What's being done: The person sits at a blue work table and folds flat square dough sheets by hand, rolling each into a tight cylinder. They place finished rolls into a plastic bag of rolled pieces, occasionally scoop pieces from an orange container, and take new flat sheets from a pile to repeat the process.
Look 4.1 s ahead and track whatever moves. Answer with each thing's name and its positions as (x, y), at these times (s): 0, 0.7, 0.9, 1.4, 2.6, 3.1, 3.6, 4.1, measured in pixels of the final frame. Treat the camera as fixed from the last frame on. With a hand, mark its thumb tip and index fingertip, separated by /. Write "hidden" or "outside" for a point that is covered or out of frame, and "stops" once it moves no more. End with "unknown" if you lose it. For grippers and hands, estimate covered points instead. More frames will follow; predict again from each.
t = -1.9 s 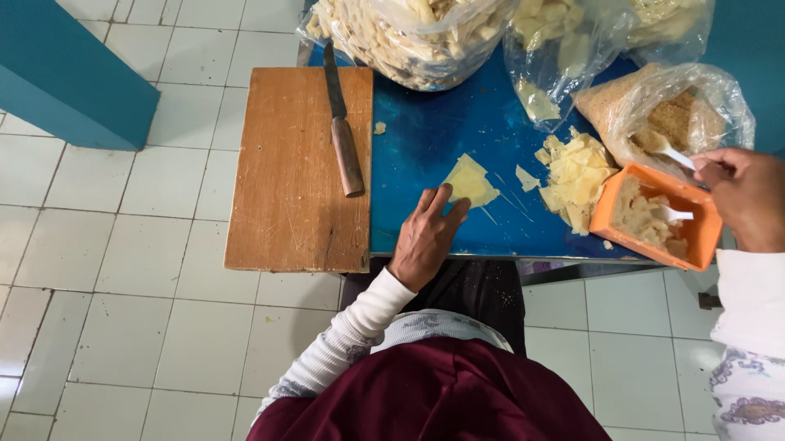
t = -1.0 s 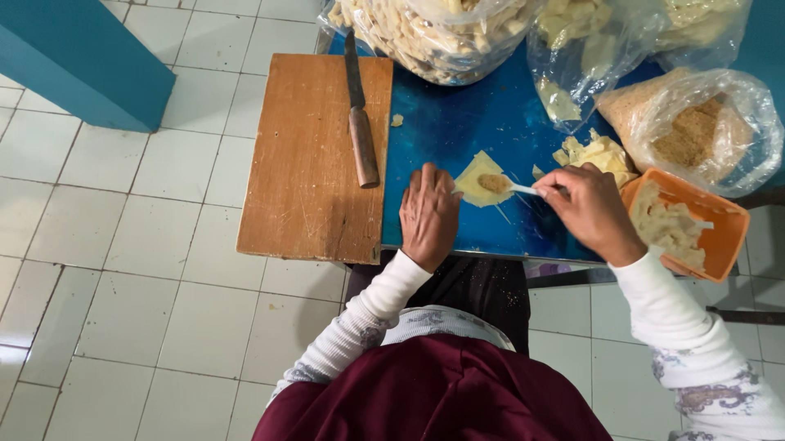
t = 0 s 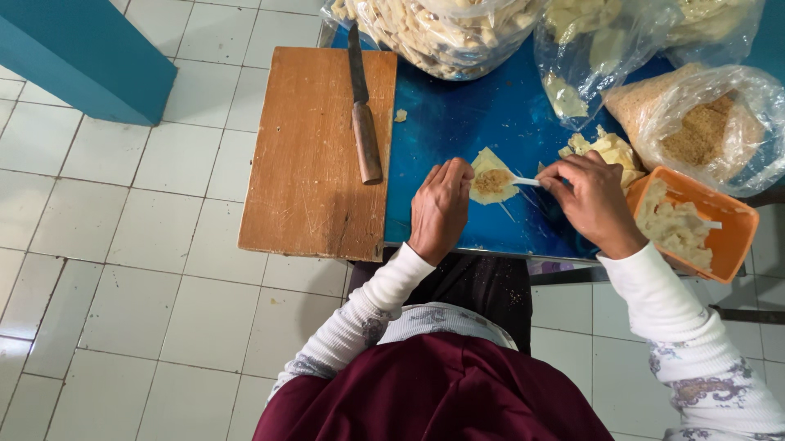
white plastic spoon: (515, 180) (717, 149) (740, 177) stops
pale yellow dough sheet: (491, 178) (490, 186) (488, 182) (487, 184) (493, 191) (493, 211) (507, 203) (518, 180)
left hand: (465, 176)/(466, 178) (465, 188)/(467, 182) (460, 186)/(465, 176) (464, 187)/(466, 177) (474, 186)/(485, 183) (484, 208)/(483, 204) (500, 192)/(497, 193) (507, 181)/(509, 174)
right hand: (540, 180)/(542, 180) (738, 172)/(737, 162) (602, 177)/(593, 173) (511, 191)/(516, 187) (503, 193)/(500, 186) (499, 212)/(502, 204) (512, 203)/(515, 193) (536, 188)/(529, 171)

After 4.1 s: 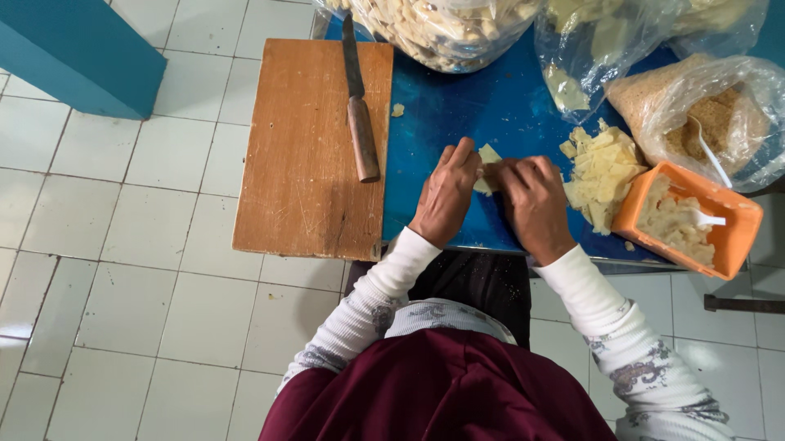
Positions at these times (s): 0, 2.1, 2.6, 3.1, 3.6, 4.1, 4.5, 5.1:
white plastic spoon: (709, 152) hidden (709, 135) (729, 135) (707, 144) (703, 143) (570, 163) (473, 196)
torn pale yellow dough sheet: hidden (484, 153) (487, 162) (481, 165) (464, 183) (459, 184) stops
left hand: (472, 173)/(474, 167) (477, 182)/(487, 167) (467, 167)/(462, 162) (462, 174)/(458, 161) (441, 190)/(442, 178) (436, 191)/(434, 177) stops
right hand: (501, 180)/(494, 163) outside (731, 148)/(730, 156) (757, 156)/(751, 157) (742, 159)/(737, 158) (741, 158)/(735, 159) (617, 179)/(614, 172) (504, 204)/(502, 206)

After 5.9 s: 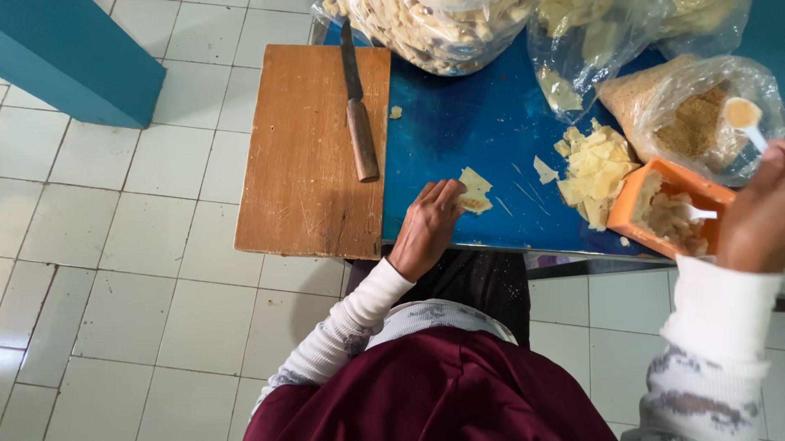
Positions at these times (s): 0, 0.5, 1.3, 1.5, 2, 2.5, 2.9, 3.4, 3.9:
white plastic spoon: (752, 130) (681, 130) stops
torn pale yellow dough sheet: (473, 192) (473, 188) (472, 186) (471, 186) (471, 182) stops
left hand: (463, 210)/(461, 192) (461, 206)/(463, 189) (460, 204)/(464, 186) (461, 204)/(464, 193) (455, 186)/(462, 183) (456, 189)/(454, 187) (460, 183)/(457, 183) (461, 186)/(460, 179) (459, 180)/(462, 172)
right hand: (771, 160)/(767, 151) (486, 220)/(498, 197) (476, 210)/(491, 188) (472, 206)/(478, 189) (477, 188)/(476, 182) (470, 196)/(473, 186) (470, 188)/(472, 183) (474, 184)/(477, 180) (480, 183)/(477, 175)

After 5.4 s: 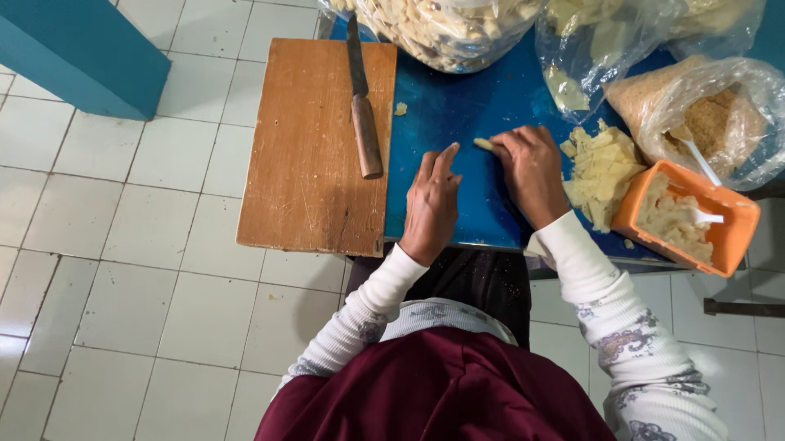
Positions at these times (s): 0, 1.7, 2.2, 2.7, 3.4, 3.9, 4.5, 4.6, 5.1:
torn pale yellow dough sheet: (487, 145) (470, 153) hidden hidden hidden hidden hidden hidden hidden
translucent triangular dough sheet: (565, 89) (565, 89) (539, 70) (540, 135) (460, 142) (478, 121) (466, 193) stops
left hand: (457, 177)/(458, 141) (482, 155)/(480, 135) outside (515, 148)/(506, 113) (455, 143)/(450, 146) (465, 142)/(472, 131) (458, 224)/(465, 216) (459, 224)/(466, 214) (464, 234)/(473, 210)
right hand: (495, 144)/(494, 141) (576, 147)/(572, 145) (540, 75)/(545, 70) (570, 122)/(560, 126) (491, 145)/(485, 135) (627, 214)/(635, 189) (626, 252)/(638, 244) (626, 249)/(634, 243) (569, 233)/(576, 219)

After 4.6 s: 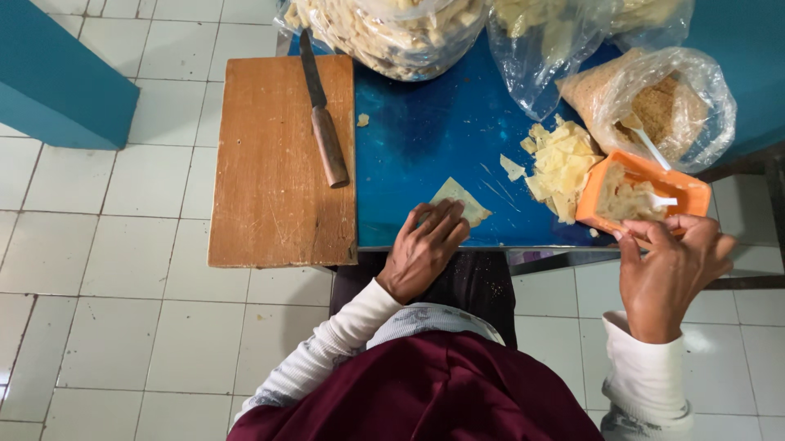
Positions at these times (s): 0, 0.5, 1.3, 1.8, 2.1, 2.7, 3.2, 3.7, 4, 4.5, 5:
white plastic spoon: (646, 140) (646, 140) (646, 140) (646, 140) (646, 140) (646, 140) (644, 137) (665, 132) (650, 145) (671, 146) (483, 221)
left hand: (455, 234)/(461, 224) (461, 244)/(468, 219) (449, 250)/(467, 222) (447, 250)/(453, 225) (444, 250)/(450, 226) (443, 251)/(449, 229) (445, 254)/(450, 231) (435, 231)/(420, 215) (435, 228)/(422, 221) (428, 223)/(427, 217) (430, 224)/(423, 206)
right hand: (623, 244)/(631, 238) (567, 234)/(573, 220) (598, 233)/(604, 233) (482, 208)/(451, 189) (499, 204)/(459, 186) (498, 212)/(466, 194) (665, 156)/(675, 158) (702, 159)/(698, 162) (687, 160)/(681, 157) (704, 159)/(698, 159) (521, 225)/(517, 216)

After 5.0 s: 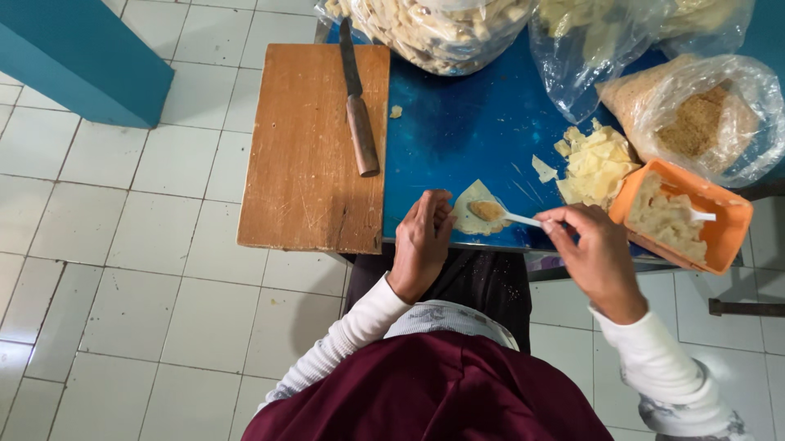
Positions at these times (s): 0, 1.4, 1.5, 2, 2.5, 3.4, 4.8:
white plastic spoon: (508, 217) (690, 160) stops
translucent triangular dough sheet: (478, 209) (484, 206) (483, 206) (477, 204) (480, 201) (477, 203) (476, 182)
left hand: (453, 216)/(448, 197) (467, 222)/(468, 202) (466, 223)/(468, 203) (466, 223)/(472, 201) (462, 209)/(473, 199) (472, 217)/(472, 202) (461, 184)/(470, 167)
right hand: (547, 223)/(543, 214) (511, 249)/(506, 235) (500, 252)/(502, 233) (480, 234)/(488, 212) (488, 208)/(489, 201) (480, 209)/(484, 203) (494, 195)/(486, 178)

